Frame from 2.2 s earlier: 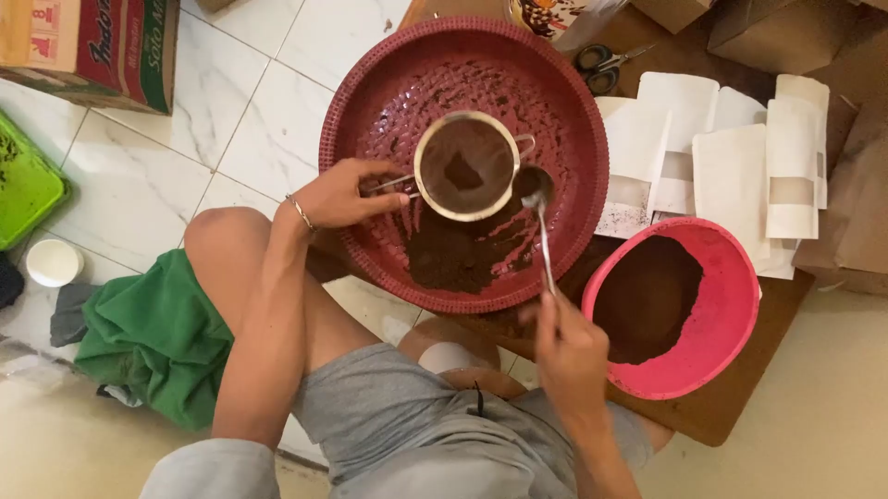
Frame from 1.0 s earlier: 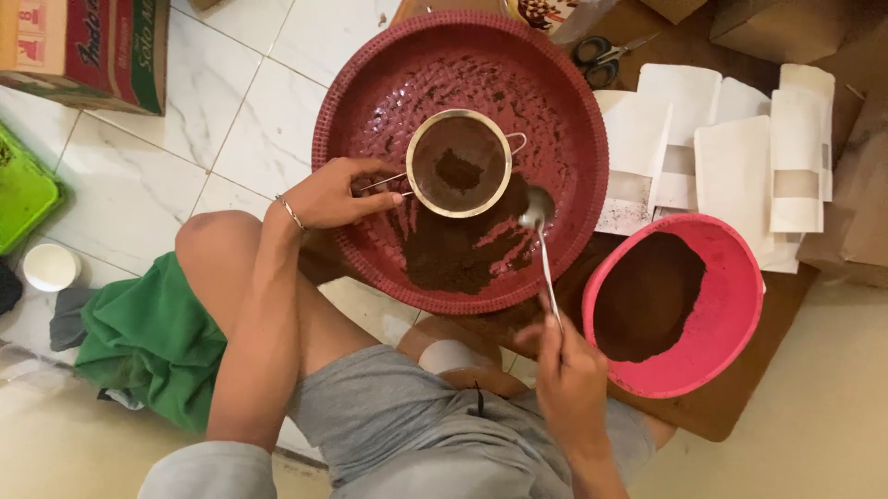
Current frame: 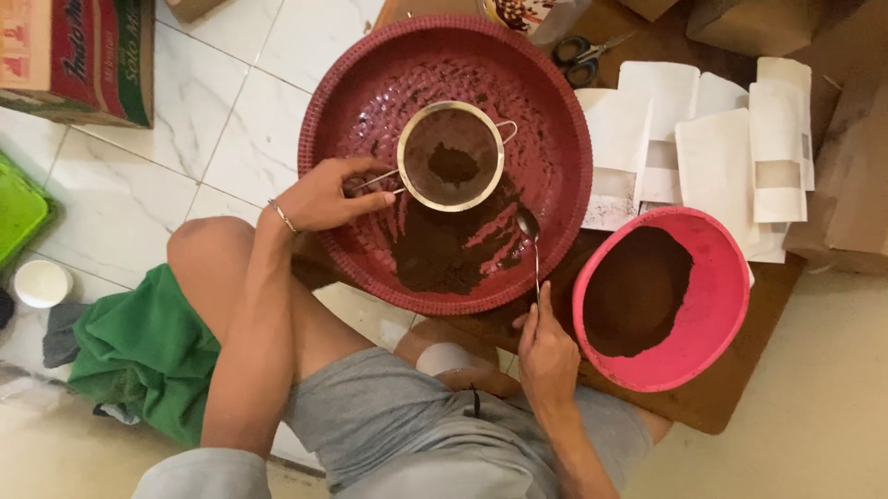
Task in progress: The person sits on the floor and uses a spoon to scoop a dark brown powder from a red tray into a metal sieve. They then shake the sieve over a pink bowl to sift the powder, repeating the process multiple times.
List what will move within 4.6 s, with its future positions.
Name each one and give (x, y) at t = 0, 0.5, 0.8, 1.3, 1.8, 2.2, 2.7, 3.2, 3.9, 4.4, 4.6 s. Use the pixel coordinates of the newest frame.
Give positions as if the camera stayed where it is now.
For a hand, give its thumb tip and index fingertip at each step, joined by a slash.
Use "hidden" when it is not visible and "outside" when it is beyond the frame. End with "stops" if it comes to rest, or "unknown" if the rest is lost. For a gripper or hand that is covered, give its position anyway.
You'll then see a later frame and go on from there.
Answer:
metal sieve: (450, 157) (450, 156) (441, 136) (436, 122) (430, 112) (420, 97) (415, 89) (408, 79) stops
metal spoon: (536, 255) (513, 282) (493, 259) (529, 215) (540, 230) (485, 264) (531, 116) (439, 204) (444, 193) (474, 192) (523, 128)
left hand: (384, 202)/(391, 170) (383, 202)/(389, 171) (378, 188)/(382, 158) (373, 180)/(376, 151) (368, 174)/(372, 146) (359, 167)/(361, 135) (355, 157)/(357, 133) (345, 148)/(348, 124) stops
right hand: (532, 313)/(547, 283) (533, 334)/(516, 311) (513, 326)/(514, 286) (532, 268)/(543, 239) (539, 289)/(552, 253) (506, 328)/(507, 287) (538, 157)/(545, 131) (521, 246)/(516, 231) (492, 223)/(498, 225) (516, 233)/(523, 230) (547, 184)/(563, 182)

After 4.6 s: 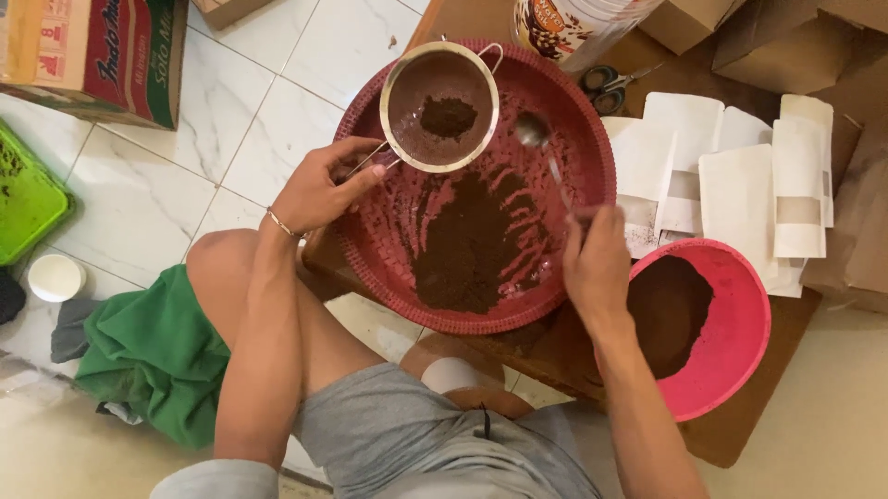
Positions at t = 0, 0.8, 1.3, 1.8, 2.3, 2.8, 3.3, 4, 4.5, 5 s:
metal sieve: (440, 107) (442, 102) (444, 101) (449, 106) (456, 113) (450, 125) (476, 195) (663, 325) (749, 348) (756, 362)
metal spoon: (552, 166) (529, 196) (513, 192) (482, 245) (490, 240) (511, 278) (492, 302) stops
left hand: (377, 173)/(379, 148) (367, 158)/(381, 147) (366, 157)/(381, 147) (369, 160)/(385, 148) (377, 166)/(389, 151) (382, 178)/(388, 160) (411, 268)/(415, 238) (566, 379)/(589, 326) (640, 364)/(673, 324) (649, 372)/(675, 329)
right hand: (569, 219)/(585, 218) (544, 206)/(557, 197) (556, 224)/(572, 216) (546, 261)/(545, 261) (524, 284)/(529, 282) (526, 319)/(521, 317) (495, 403)/(492, 378) (802, 436)/(813, 372) (873, 423)/(853, 337) outside/(858, 342)

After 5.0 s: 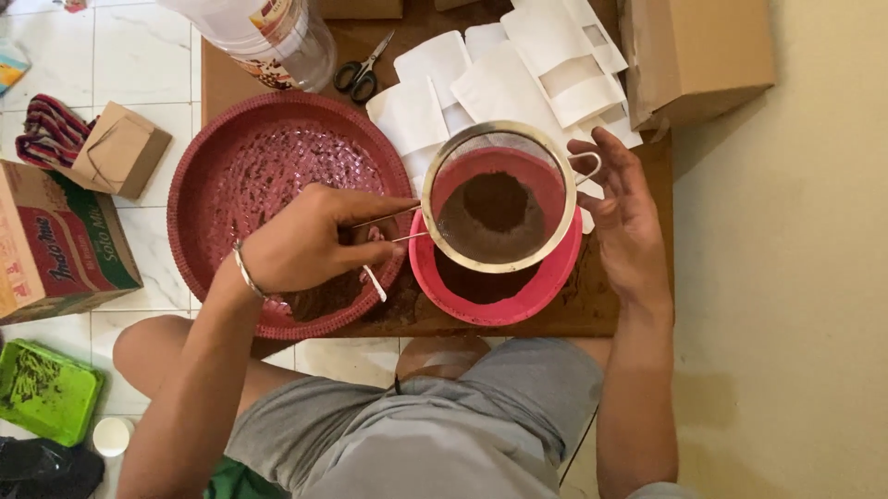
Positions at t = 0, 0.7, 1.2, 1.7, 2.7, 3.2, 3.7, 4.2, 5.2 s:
metal sieve: (498, 197) (503, 185) (510, 213) (511, 215) (510, 204) (512, 222) (519, 224) (521, 197) (287, 267)
metal spoon: (369, 274) (369, 274) (369, 274) (369, 274) (369, 274) (369, 274) (369, 274) (369, 274) (357, 288)
left hand: (390, 254)/(408, 209) (392, 242)/(406, 201) (399, 246)/(420, 209) (399, 253)/(417, 215) (408, 241)/(420, 208) (409, 250)/(427, 220) (416, 247)/(435, 217) (416, 241)/(430, 204) (266, 342)/(269, 320)
right hand: (611, 197)/(594, 126) (614, 200)/(598, 128) (614, 201)/(601, 128) (622, 205)/(604, 135) (620, 207)/(607, 138) (615, 212)/(602, 144) (628, 212)/(613, 147) (625, 226)/(614, 155) (397, 299)/(398, 319)

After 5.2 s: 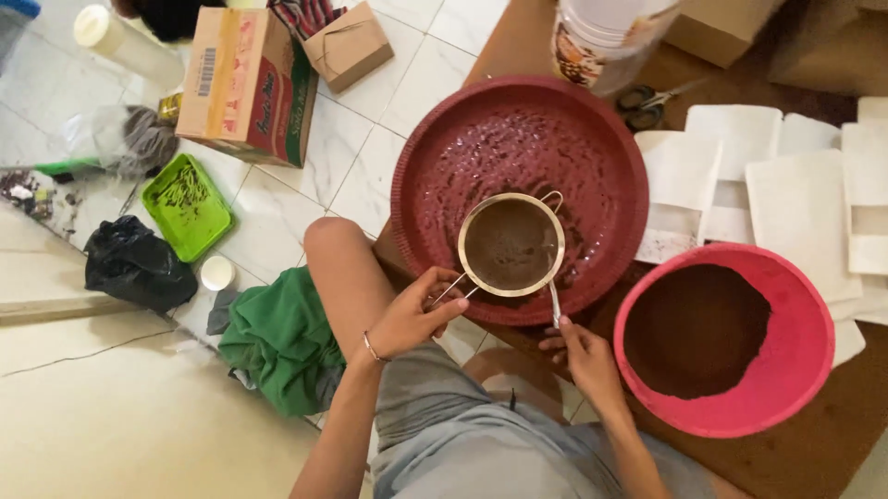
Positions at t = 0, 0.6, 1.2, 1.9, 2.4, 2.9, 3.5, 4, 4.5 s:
metal sieve: (511, 245) (504, 238) (497, 235) (477, 221) (505, 233) (475, 211) (475, 218) (489, 223) (486, 224)
metal spoon: (554, 298) (554, 290) (548, 295) (586, 286) (559, 257) (582, 277) (575, 300) (533, 247) (576, 277)
left hand: (460, 305)/(462, 281) (453, 294)/(456, 276) (448, 294)/(452, 273) (442, 283)/(439, 264) (459, 294)/(459, 272) (437, 275)/(431, 254) (435, 279)/(435, 259) (448, 282)/(445, 264) (448, 282)/(442, 263)
right hand: (566, 322)/(547, 336) (562, 334)/(557, 334) (559, 340)/(550, 340) (618, 357)/(603, 336) (579, 328)/(584, 296) (589, 321)/(593, 297) (602, 350)/(592, 328) (564, 310)/(555, 280) (582, 322)/(586, 294)

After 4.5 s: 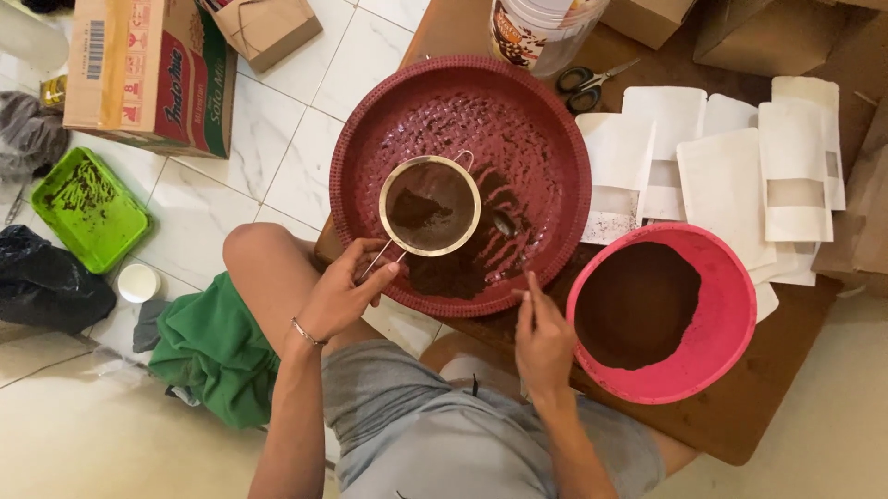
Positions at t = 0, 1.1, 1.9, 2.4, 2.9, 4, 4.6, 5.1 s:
metal sieve: (429, 207) (445, 211) (450, 218) (503, 229) (662, 245) (818, 326) (856, 310) (837, 317)
metal spoon: (519, 254) (498, 241) (494, 289) stops
left hand: (394, 269)/(387, 250) (407, 274)/(404, 250) (407, 279)/(404, 257) (445, 288)/(440, 256) (562, 287)/(563, 243) (675, 308)/(698, 269) (704, 294)/(731, 263) (693, 299)/(731, 263)
right hand: (528, 297)/(529, 269) (519, 309)/(522, 278) (489, 383)/(507, 335) (551, 374)/(538, 344) (733, 349)/(768, 283) outside outside outside

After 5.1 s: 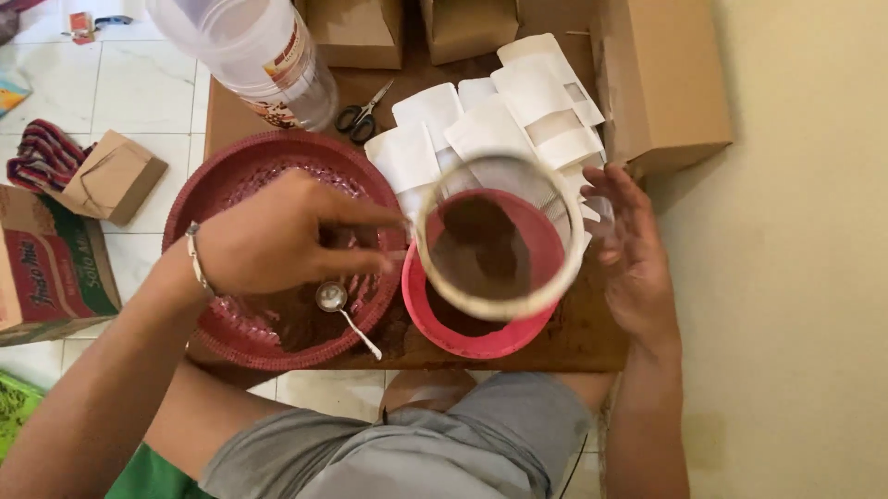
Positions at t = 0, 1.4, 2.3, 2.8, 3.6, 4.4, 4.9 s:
metal sieve: (498, 234) (542, 250) (548, 219) (550, 233) (558, 214) (529, 248) (464, 230)
left hand: (376, 271)/(403, 229) (424, 272)/(448, 238) (433, 250)/(454, 211) (436, 257)/(463, 221) (438, 242)/(451, 209) (418, 266)/(435, 231) (356, 275)/(368, 240)
right hand: (601, 247)/(609, 168) (647, 251)/(642, 174) (652, 253)/(646, 172) (655, 253)/(649, 174) (660, 254)/(652, 178) (635, 266)/(627, 179) (554, 263)/(547, 180)

